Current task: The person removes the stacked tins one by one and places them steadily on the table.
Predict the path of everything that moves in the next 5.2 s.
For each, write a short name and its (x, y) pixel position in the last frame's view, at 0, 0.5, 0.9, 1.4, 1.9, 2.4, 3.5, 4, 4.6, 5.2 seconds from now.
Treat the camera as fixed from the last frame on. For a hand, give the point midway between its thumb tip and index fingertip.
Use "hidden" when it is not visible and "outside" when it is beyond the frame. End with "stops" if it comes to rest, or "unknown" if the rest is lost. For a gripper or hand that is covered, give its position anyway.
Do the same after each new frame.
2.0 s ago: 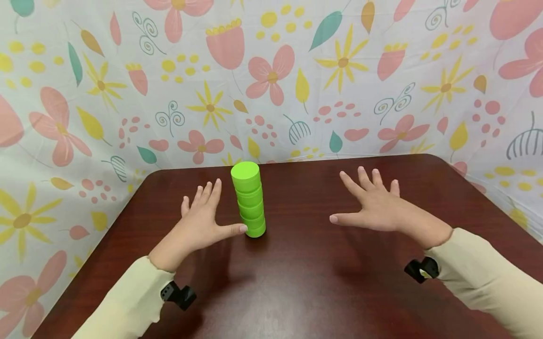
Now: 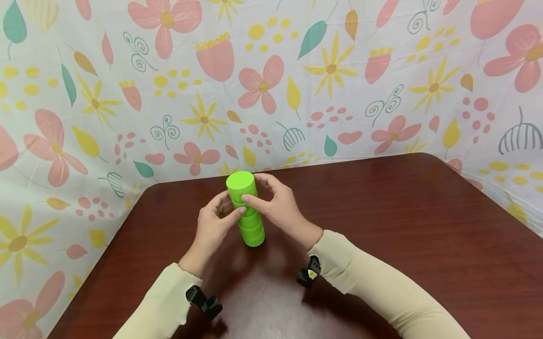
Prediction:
round green tin: (241, 186) (242, 186) (241, 185) (243, 183) (264, 176) (278, 188) (283, 212) (285, 217) (286, 224) (286, 228)
right hand: (256, 186) (254, 184) (254, 184) (256, 183) (277, 176) (289, 187) (293, 211) (295, 217) (297, 223) (296, 227)

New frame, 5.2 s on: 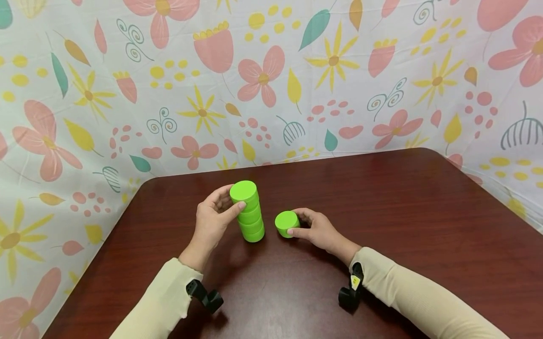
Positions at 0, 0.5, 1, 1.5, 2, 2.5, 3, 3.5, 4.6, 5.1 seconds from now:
left hand: (249, 195) (250, 195) (250, 194) (250, 195) (250, 195) (248, 194) (248, 202) (251, 206) stops
right hand: (297, 223) (298, 224) (298, 226) (299, 227) (299, 226) (300, 216) (280, 197) (264, 194) (255, 192) (260, 188)

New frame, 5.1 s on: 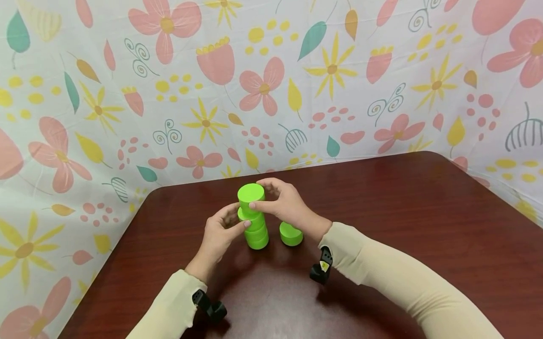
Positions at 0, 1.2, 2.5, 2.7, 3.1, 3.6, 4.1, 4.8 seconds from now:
round green tin: (251, 197) (288, 199) (310, 215) (312, 216) (314, 219) (315, 223) (316, 227) (317, 229)
right hand: (262, 194) (298, 197) (321, 214) (322, 215) (324, 218) (326, 222) (326, 225) (328, 228)

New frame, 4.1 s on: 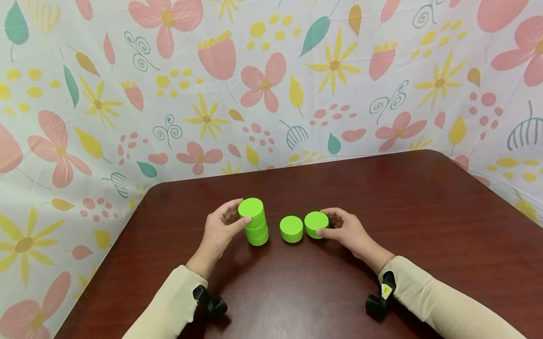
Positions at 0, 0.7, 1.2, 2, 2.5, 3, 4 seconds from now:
round green tin: (251, 211) (251, 211) (251, 211) (251, 211) (251, 212) (252, 211) (298, 199)
left hand: (256, 210) (256, 210) (256, 210) (256, 218) stops
right hand: (327, 223) (329, 225) (329, 225) (307, 197) (266, 205) (261, 207) (307, 197)

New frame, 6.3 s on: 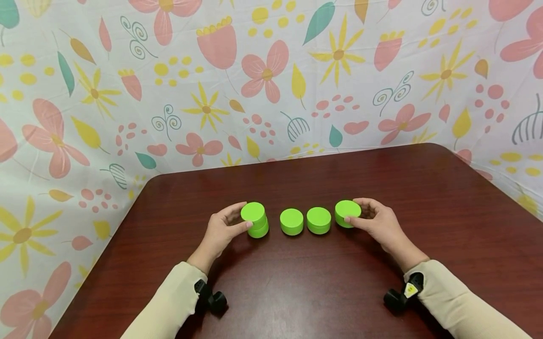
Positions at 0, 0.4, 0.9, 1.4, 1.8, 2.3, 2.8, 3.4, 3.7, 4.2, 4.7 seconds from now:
round green tin: (254, 216) (254, 216) (254, 216) (254, 216) (254, 216) (254, 216) (254, 216) (255, 217) (255, 216) (257, 214) (280, 208)
left hand: (258, 213) (258, 213) (258, 213) (258, 213) (258, 213) (260, 220) (263, 224) stops
right hand: (358, 209) (357, 212) (356, 214) (356, 214) (357, 203) (312, 197) (270, 209) (263, 213) (263, 214) (266, 211) (288, 204)

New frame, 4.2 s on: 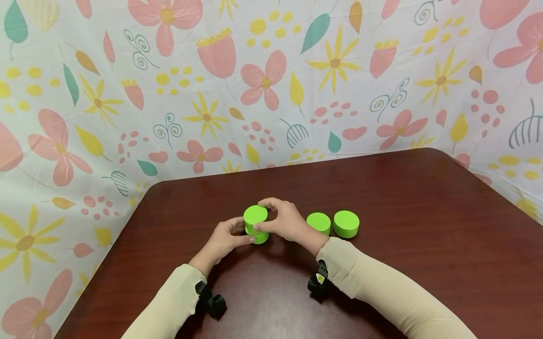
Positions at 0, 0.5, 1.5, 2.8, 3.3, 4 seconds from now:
round green tin: (255, 218) (278, 212) (324, 206) (376, 209) (378, 217) (378, 219)
right hand: (265, 216) (287, 209) (334, 202) (388, 204) (387, 212) (386, 215)

